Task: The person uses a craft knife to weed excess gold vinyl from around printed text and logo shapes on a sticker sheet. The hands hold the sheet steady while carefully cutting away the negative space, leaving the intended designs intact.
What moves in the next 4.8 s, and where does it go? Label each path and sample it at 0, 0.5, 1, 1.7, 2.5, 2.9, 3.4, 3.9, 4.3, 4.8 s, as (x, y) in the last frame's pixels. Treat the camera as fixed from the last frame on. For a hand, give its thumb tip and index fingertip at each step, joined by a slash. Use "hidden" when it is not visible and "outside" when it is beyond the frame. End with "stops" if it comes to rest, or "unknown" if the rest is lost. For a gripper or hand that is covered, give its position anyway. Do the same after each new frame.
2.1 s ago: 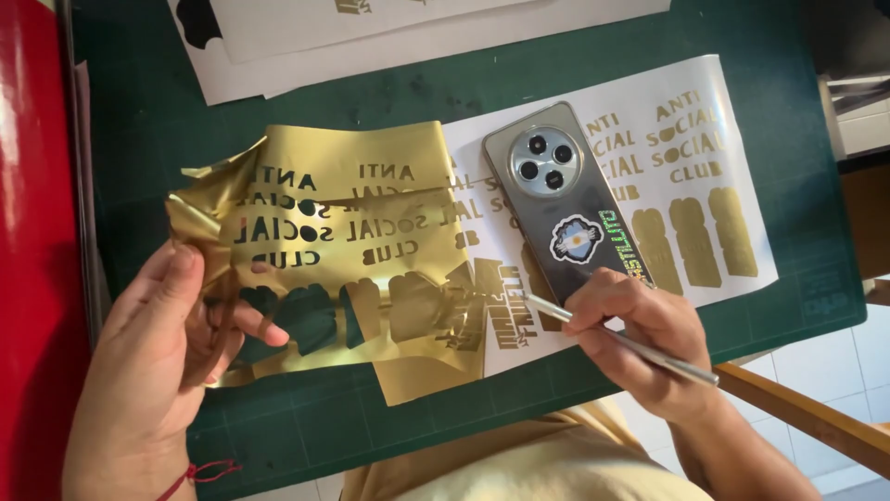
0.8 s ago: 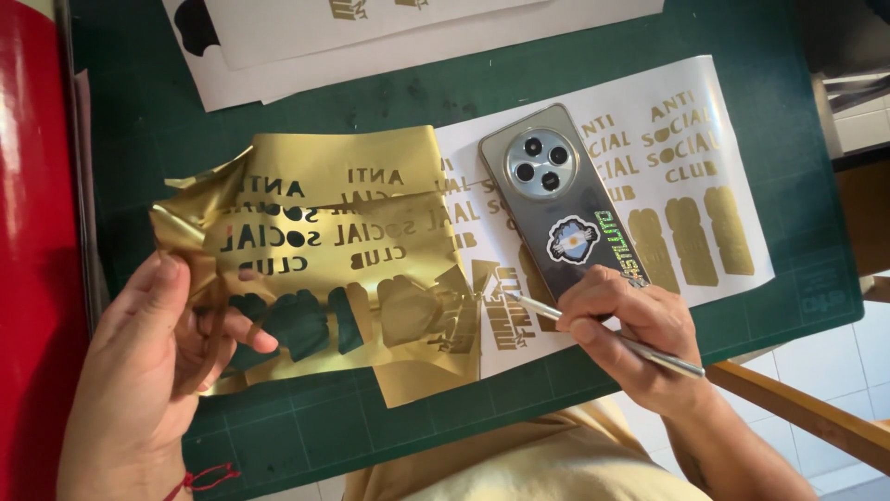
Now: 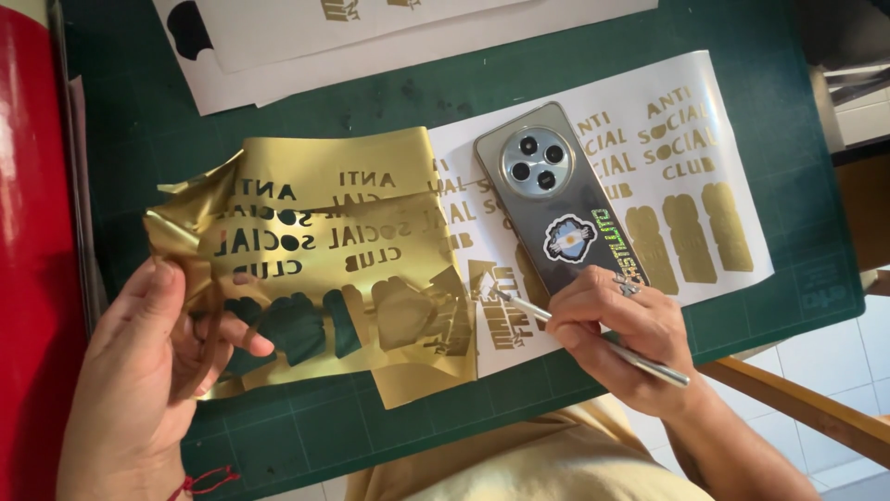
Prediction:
silver craft knife: (590, 334) (592, 341) (589, 344) (588, 343) (589, 345) (588, 343) (582, 332) (522, 286) stops
left hand: (173, 262)/(217, 252) (175, 265)/(218, 250) (175, 266)/(217, 260) (163, 270)/(203, 264) (152, 272)/(198, 271) (147, 275)/(190, 275) (141, 271)/(212, 259) (169, 274)/(196, 247) (162, 278)/(185, 259) (164, 278)/(189, 260)
right hand: (565, 323)/(555, 330) (565, 325)/(556, 331) (556, 326)/(551, 332) (558, 323)/(550, 331) (560, 326)/(554, 333) (559, 324)/(553, 331) (565, 348)/(544, 323) (516, 295)/(486, 266) (503, 300)/(478, 273) (512, 296)/(485, 276)

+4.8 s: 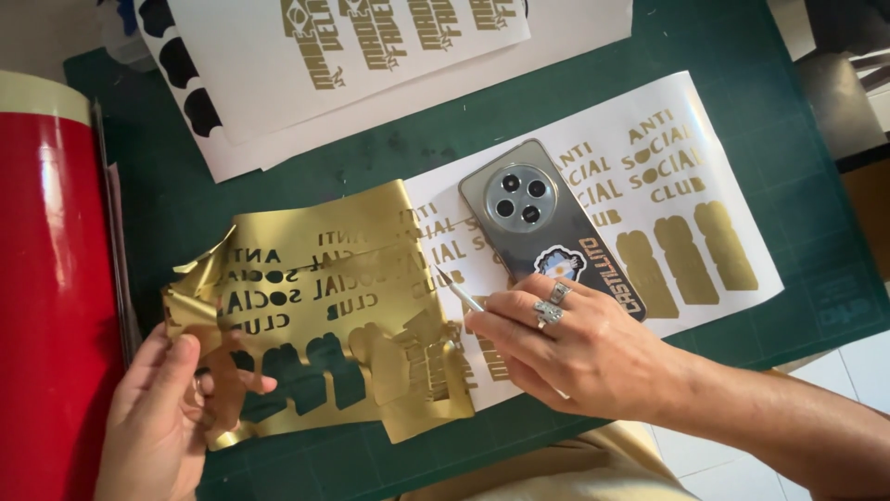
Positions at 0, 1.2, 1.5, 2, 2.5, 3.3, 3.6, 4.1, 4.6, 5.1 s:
silver craft knife: (503, 331) (496, 321) (497, 324) (496, 323) (493, 330) (493, 323) (495, 323) (495, 321) (495, 320) (486, 319)
left hand: (189, 335)/(212, 316) (187, 337)/(212, 319) (185, 337)/(211, 319) (186, 339)/(214, 315) (183, 340)/(211, 317) (181, 343)/(212, 316) (181, 341)/(213, 323) (178, 342)/(211, 314) (184, 350)/(212, 306) (181, 352)/(203, 308)
right hand: (500, 339)/(472, 322) (495, 332)/(466, 308) (496, 331)/(467, 307) (496, 333)/(467, 309) (486, 347)/(465, 313) (488, 337)/(463, 302) (497, 348)/(468, 309) (496, 342)/(468, 307) (497, 340)/(469, 309) (479, 339)/(455, 301)

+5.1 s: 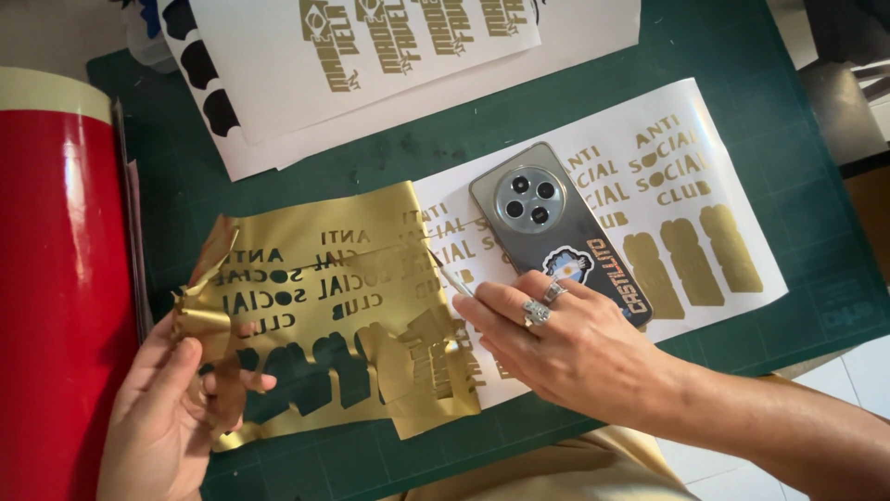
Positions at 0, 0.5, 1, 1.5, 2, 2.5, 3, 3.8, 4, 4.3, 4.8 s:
silver craft knife: (491, 315) (496, 310) (494, 309) (508, 321) (521, 373) (526, 376) (526, 377) (493, 356) (495, 352) (491, 353) (499, 349)
left hand: (191, 343)/(213, 301) (191, 344)/(210, 299) (185, 342)/(206, 299) (185, 344)/(206, 301) (182, 341)/(204, 301) (176, 340)/(199, 303) (172, 340)/(197, 306) stops
right hand: (483, 334)/(460, 296) (491, 329)/(466, 293) (490, 328)/(465, 290) (511, 342)/(481, 305) (525, 393)/(501, 367) (533, 394)/(509, 373) (535, 399)/(509, 377) (496, 376)/(467, 345) (497, 369)/(466, 340) (494, 369)/(461, 341) (501, 370)/(470, 338)

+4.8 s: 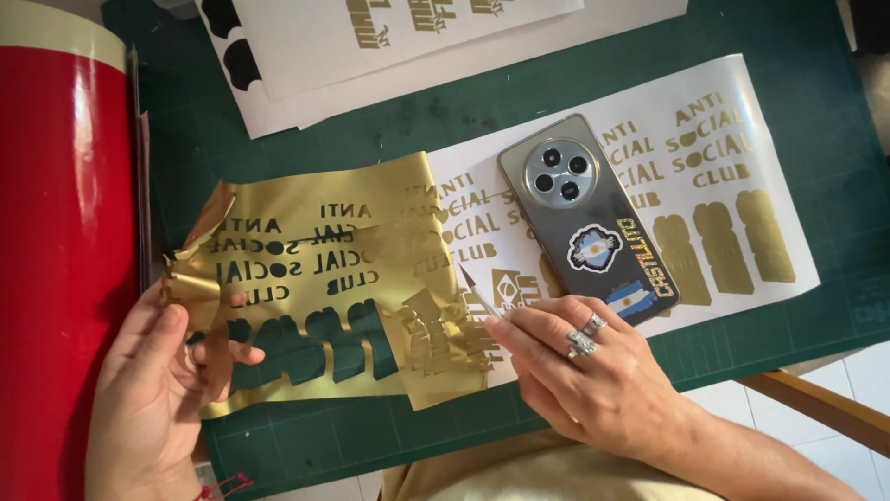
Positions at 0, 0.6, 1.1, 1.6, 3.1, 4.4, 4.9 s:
silver craft knife: (519, 335) (517, 337) (518, 334) (518, 336) (518, 336) (517, 336) (502, 312)
left hand: (177, 310)/(202, 273) (181, 311)/(203, 271) (175, 311)/(200, 275) (166, 311)/(192, 275) (156, 322)/(176, 278) (147, 332)/(172, 298) (148, 335)/(177, 299)
right hand: (519, 356)/(490, 322) (518, 355)/(488, 321) (517, 353)/(489, 320) (520, 353)/(489, 320) (519, 353)/(491, 321) (520, 351)/(489, 321) (505, 344)/(480, 300)

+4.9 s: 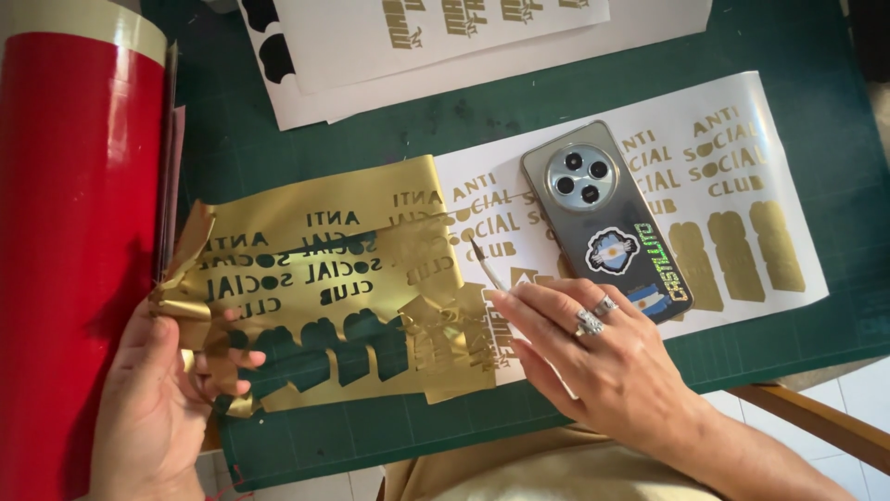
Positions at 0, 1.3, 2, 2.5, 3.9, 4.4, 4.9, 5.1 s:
silver craft knife: (519, 310) (525, 316) (508, 284) (509, 280) (509, 285) (541, 304) (555, 341) (553, 343)
left hand: (167, 320)/(195, 287) (165, 318)/(199, 297) (164, 324)/(200, 300) (166, 323)/(199, 300) (163, 321)/(196, 296) (157, 322)/(190, 295) (152, 323)/(185, 291) (144, 322)/(177, 282)
right hand: (521, 342)/(499, 298) (522, 330)/(493, 293) (507, 314)/(482, 266) (508, 310)/(482, 258) (511, 313)/(482, 266) (547, 335)/(518, 290) (569, 363)/(537, 336) (570, 365)/(537, 337)

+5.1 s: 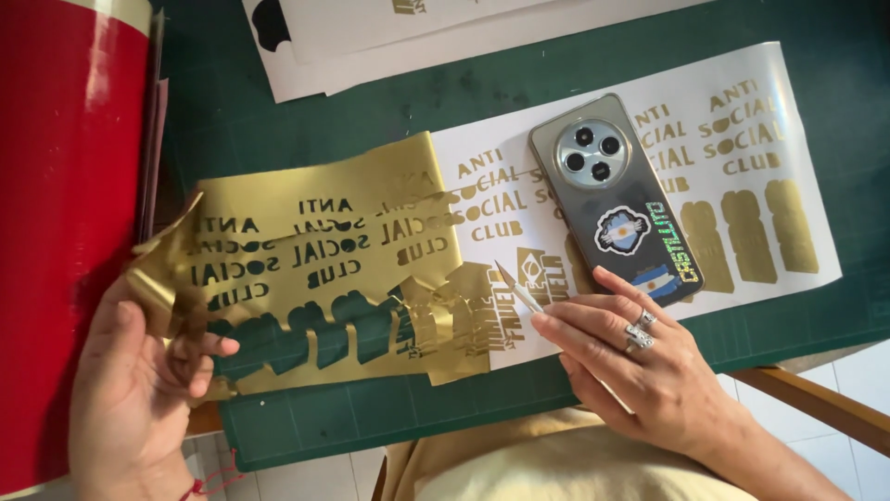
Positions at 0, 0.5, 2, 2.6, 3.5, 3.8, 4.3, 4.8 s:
gold vinyl film: (320, 267) (329, 267) (357, 275) (373, 275) (400, 273) (397, 269) (412, 268) (409, 266)
silver craft knife: (553, 327) (579, 309) (564, 247) stops
left hand: (129, 304)/(164, 263) (156, 310)/(184, 285) (234, 310)/(229, 245) (313, 346)/(257, 265) (306, 325)/(292, 311) (302, 342)/(298, 308) (335, 343)/(343, 308) (316, 387)/(310, 379)
right hand: (571, 350)/(537, 321) (572, 344)/(558, 308) (247, 205)/(243, 204) (265, 185)/(263, 191) (338, 187)/(319, 180) (307, 176)/(302, 168) (372, 179)/(356, 183) (371, 173)/(356, 178)

